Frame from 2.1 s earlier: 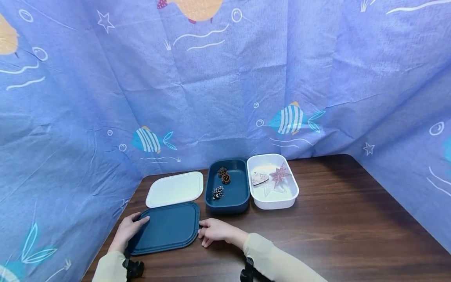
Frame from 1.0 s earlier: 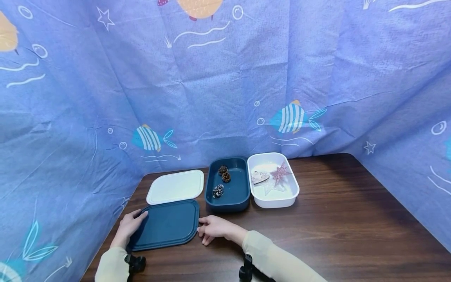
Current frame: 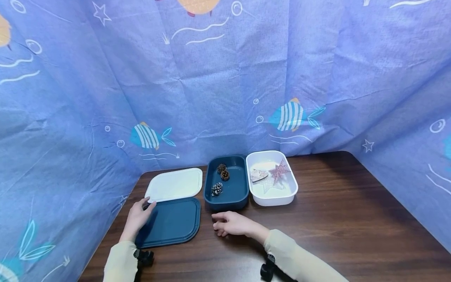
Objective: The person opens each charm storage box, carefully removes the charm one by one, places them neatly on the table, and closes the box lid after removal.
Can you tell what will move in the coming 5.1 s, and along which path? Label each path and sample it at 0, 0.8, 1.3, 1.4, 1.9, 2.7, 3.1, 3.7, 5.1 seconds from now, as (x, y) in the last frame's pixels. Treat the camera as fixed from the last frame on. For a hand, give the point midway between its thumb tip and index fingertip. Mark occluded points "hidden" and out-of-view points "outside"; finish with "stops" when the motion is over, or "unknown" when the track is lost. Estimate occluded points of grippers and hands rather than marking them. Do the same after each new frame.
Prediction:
dark brown pine cone: (221, 168) (221, 168) (221, 168) (221, 168) (221, 168) (221, 168) (221, 168) (221, 168) (214, 182)
left hand: (149, 202) (196, 187) (211, 190) stops
right hand: (212, 224) (267, 185) (288, 174) (288, 174) (289, 169) (245, 147) (226, 149) (220, 157) (213, 182)

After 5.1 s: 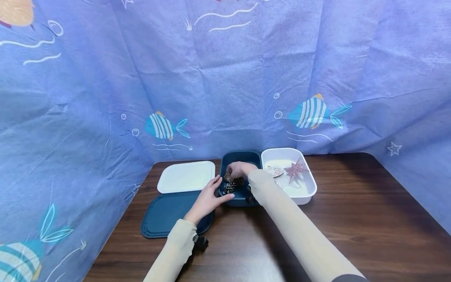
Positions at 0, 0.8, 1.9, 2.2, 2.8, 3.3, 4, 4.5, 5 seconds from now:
dark brown pine cone: (228, 177) (231, 180) (266, 152) (290, 148) (327, 163) (324, 176) (325, 189) stops
right hand: (227, 177) (230, 181) (267, 153) (291, 147) (328, 163) (325, 175) (326, 189) (326, 191) (325, 193)

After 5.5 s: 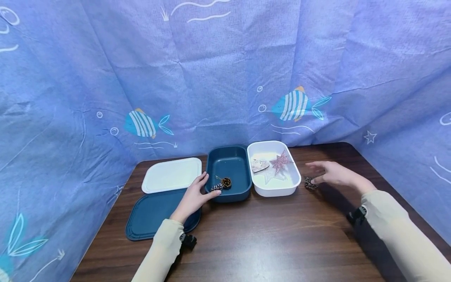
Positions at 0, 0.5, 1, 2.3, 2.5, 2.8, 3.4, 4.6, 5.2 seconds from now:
golden brown pine cone: (226, 183) (226, 183) (226, 183) (226, 183) (226, 183) (226, 183) (226, 183) (234, 157) (266, 143)
right hand: (310, 175) (294, 161) (265, 152) (230, 176) (227, 179) (225, 183) (225, 186) (232, 159) (265, 142)

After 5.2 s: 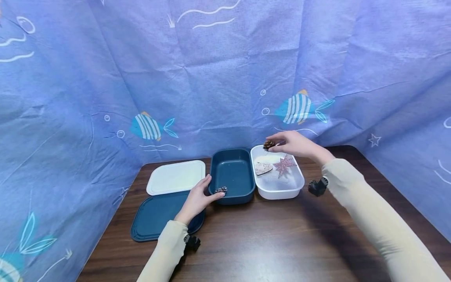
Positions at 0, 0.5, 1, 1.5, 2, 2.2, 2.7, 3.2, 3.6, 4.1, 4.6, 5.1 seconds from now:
golden brown pine cone: (269, 145) (303, 143) (322, 152) (334, 165) (334, 176) (335, 178) (335, 185) (333, 183) stops
right hand: (269, 144) (304, 141) (323, 152) (336, 166) (335, 175) (336, 177) (338, 181) (335, 179) (337, 181) stops

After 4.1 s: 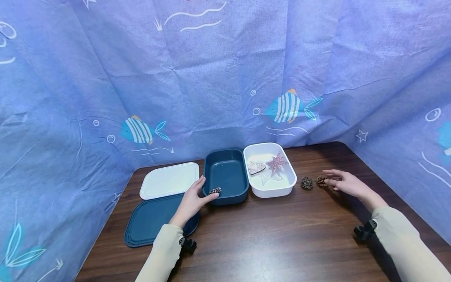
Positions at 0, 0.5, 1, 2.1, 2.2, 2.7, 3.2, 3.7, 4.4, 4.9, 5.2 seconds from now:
right hand: (326, 178) (323, 178) (325, 179) (302, 152) (296, 149) (266, 144) (240, 146) (223, 164) (216, 186) (213, 194) (210, 194)

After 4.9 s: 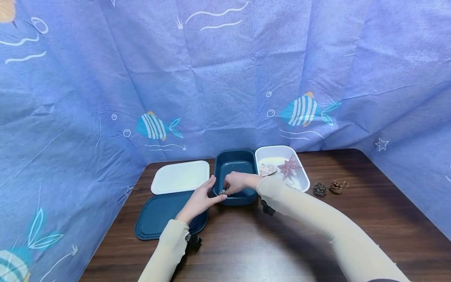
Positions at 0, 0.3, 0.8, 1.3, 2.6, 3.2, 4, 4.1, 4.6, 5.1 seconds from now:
white-tipped pine cone: (224, 191) (223, 191) (224, 191) (227, 184) (276, 151) (312, 140) (356, 152) (357, 154) (356, 163) (361, 175)
right hand: (224, 194) (221, 194) (221, 194) (225, 186) (276, 152) (314, 140) (359, 152) (360, 154) (358, 165) (365, 177)

